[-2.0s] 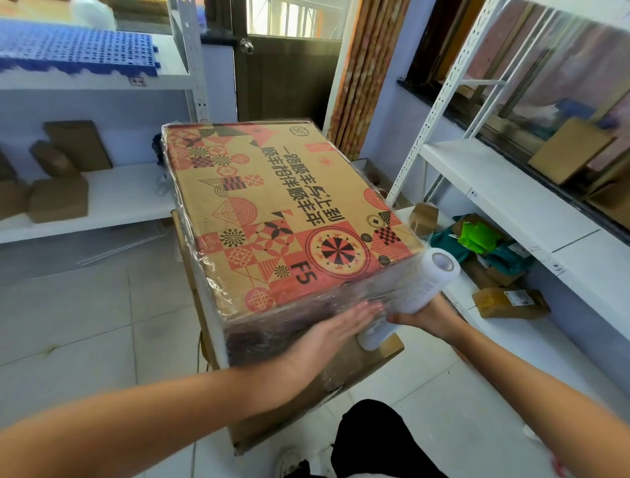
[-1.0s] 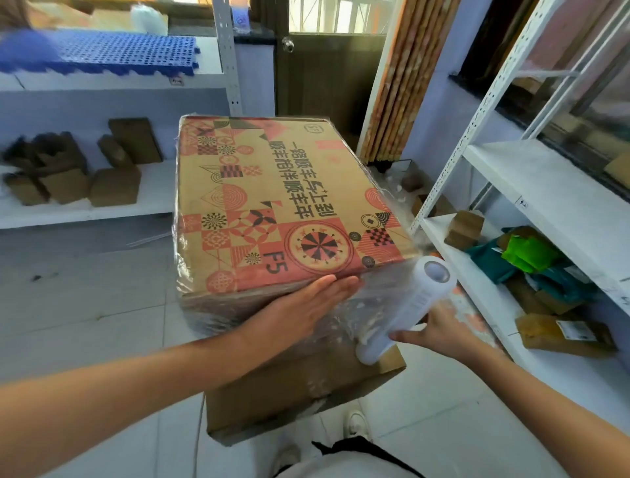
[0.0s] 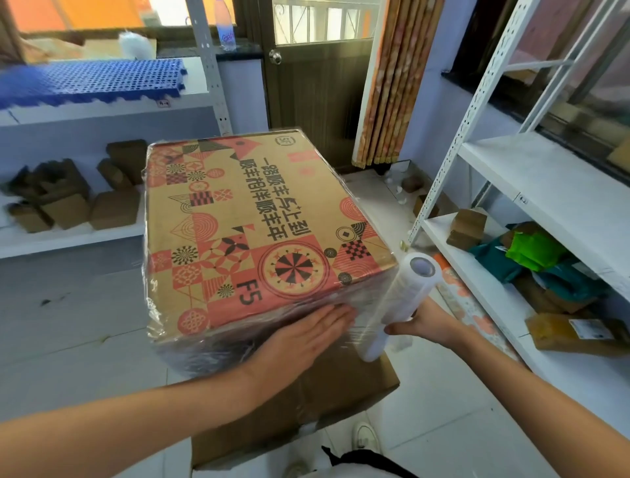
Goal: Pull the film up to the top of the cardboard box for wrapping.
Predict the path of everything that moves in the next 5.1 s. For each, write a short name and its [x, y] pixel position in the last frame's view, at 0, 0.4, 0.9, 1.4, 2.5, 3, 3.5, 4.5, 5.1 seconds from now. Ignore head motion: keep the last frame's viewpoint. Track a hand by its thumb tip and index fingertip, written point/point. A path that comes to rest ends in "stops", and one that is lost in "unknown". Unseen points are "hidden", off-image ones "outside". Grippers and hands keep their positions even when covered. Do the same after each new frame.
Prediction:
roll of clear stretch film: [399, 306] [391, 306] [393, 295] [391, 282] [393, 278] [397, 278] [399, 278] [402, 289] [398, 293]
left hand: [312, 357]/[350, 324] [316, 347]/[347, 305] [314, 339]/[345, 303] [304, 389]/[349, 372] [345, 342]/[379, 312] [364, 328]/[377, 289] [374, 325]/[382, 281] [359, 319]/[366, 298] [351, 325]/[358, 305]
right hand: [383, 329]/[382, 297] [376, 329]/[374, 294] [380, 315]/[384, 283] [377, 307]/[373, 279] [377, 306]/[372, 280] [384, 309]/[376, 283] [384, 311]/[376, 283] [383, 312]/[386, 291] [379, 316]/[384, 293]

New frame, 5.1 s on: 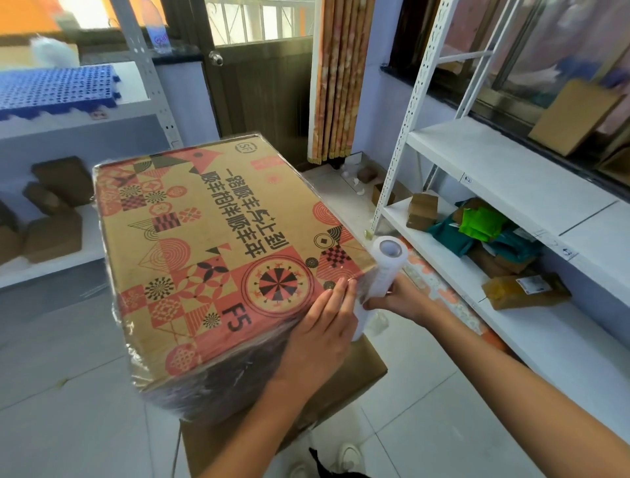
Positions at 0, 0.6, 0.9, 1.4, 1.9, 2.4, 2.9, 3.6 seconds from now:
roll of clear stretch film: [378, 281] [376, 287] [373, 291] [370, 299] [365, 301] [354, 301] [352, 319] [363, 323]
cardboard box with red printed patterns: [222, 246] [227, 247] [225, 246] [227, 244] [224, 240] [213, 227] [205, 246] [221, 254]
left hand: [342, 319]/[346, 298] [326, 308]/[310, 272] [322, 304]/[313, 276] [310, 311]/[307, 286] [284, 304]/[302, 285] [261, 289]/[277, 267] [270, 325]/[274, 306] [264, 357]/[308, 335]
right hand: [364, 305]/[364, 283] [359, 305]/[363, 282] [357, 312]/[358, 281] [354, 320]/[352, 291] [349, 320]/[348, 292] [338, 322]/[338, 292] [335, 346]/[329, 311] [355, 347]/[347, 321]

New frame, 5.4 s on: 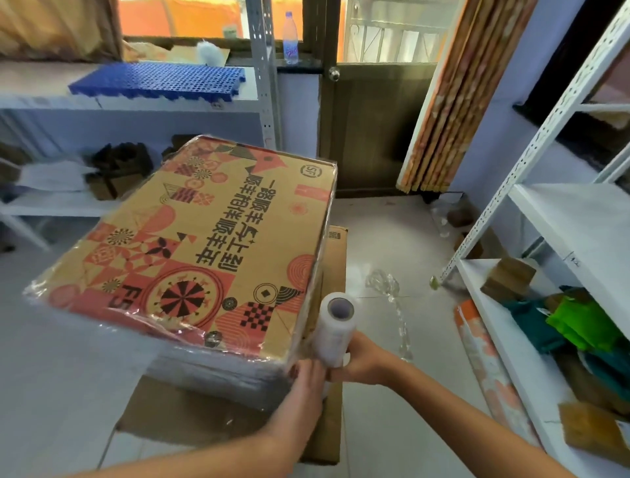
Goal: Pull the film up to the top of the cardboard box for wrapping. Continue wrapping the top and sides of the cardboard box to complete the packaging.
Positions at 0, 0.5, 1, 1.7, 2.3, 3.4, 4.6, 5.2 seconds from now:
roll of clear stretch film: [332, 337] [333, 336] [335, 340] [324, 319] [339, 304] [332, 307] stops
right hand: [322, 370]/[314, 342] [324, 368]/[316, 340] [321, 378]/[311, 343] [320, 359]/[306, 320] [329, 335]/[329, 301] [319, 342]/[314, 306] [330, 349]/[321, 322] [326, 346]/[315, 316]

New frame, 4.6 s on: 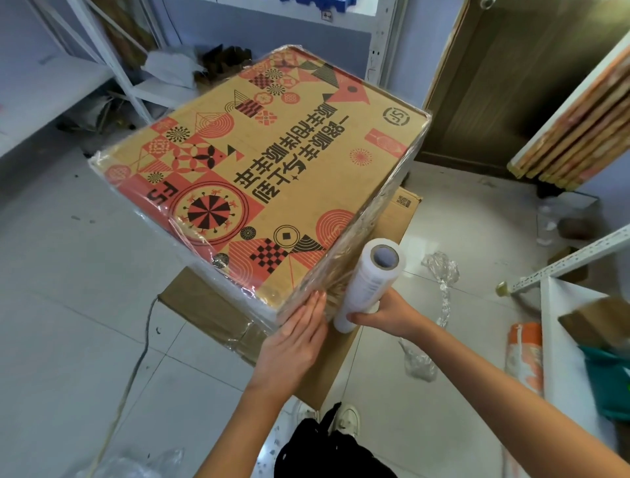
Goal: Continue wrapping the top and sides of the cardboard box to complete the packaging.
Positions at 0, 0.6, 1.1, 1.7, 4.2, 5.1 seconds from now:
roll of clear stretch film: [366, 286] [365, 281] [367, 266] [370, 268] [373, 240] [377, 239]
left hand: [309, 322]/[319, 301] [307, 334]/[315, 313] [281, 340]/[311, 307] [299, 354]/[327, 315] [293, 312]/[328, 276] [321, 320]/[345, 267]
right hand: [346, 317]/[347, 288] [344, 311]/[344, 279] [348, 295]/[349, 265] [356, 301]/[355, 265] [347, 264]/[365, 235] [355, 268]/[361, 238]

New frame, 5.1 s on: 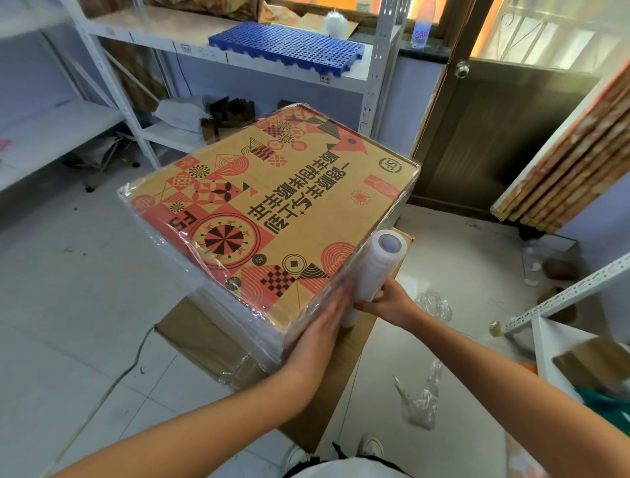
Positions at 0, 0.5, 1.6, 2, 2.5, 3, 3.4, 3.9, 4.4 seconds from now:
roll of clear stretch film: [372, 274] [372, 274] [364, 263] [361, 265] [381, 257] [373, 243] [370, 256] [374, 256] [365, 253]
left hand: [319, 354]/[343, 300] [336, 331]/[345, 279] [298, 274]/[288, 223] [302, 270]/[296, 236] [303, 274]/[313, 235] [323, 320]/[339, 293] [286, 329]/[330, 310] [319, 298]/[356, 288] [311, 302]/[349, 285]
right hand: [351, 302]/[357, 273] [351, 304]/[356, 274] [341, 286]/[349, 251] [340, 290]/[347, 253] [361, 279]/[367, 247] [348, 269]/[359, 241] [346, 267]/[365, 245] [359, 277]/[366, 252] [352, 273]/[362, 245]

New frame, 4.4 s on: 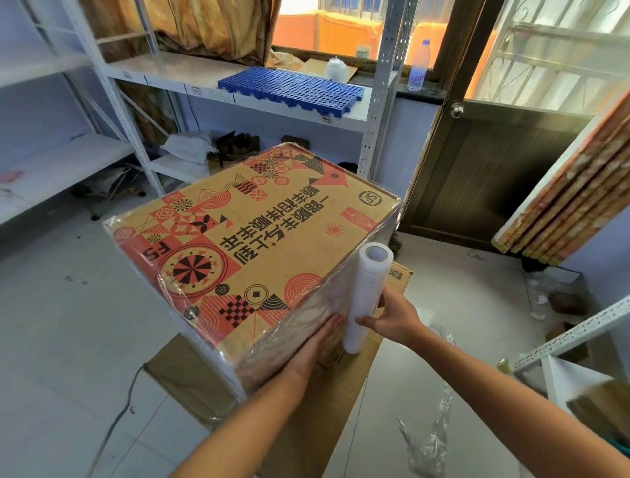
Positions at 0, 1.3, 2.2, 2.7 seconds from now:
roll of clear stretch film: [366, 296] [385, 290] [389, 288] [387, 280]
left hand: [310, 345]/[349, 329] [333, 339]/[367, 315] [333, 333]/[357, 284] [352, 324]/[362, 280]
right hand: [352, 317]/[363, 287] [364, 307]/[380, 279] [374, 302]/[384, 272] [378, 294]/[382, 262]

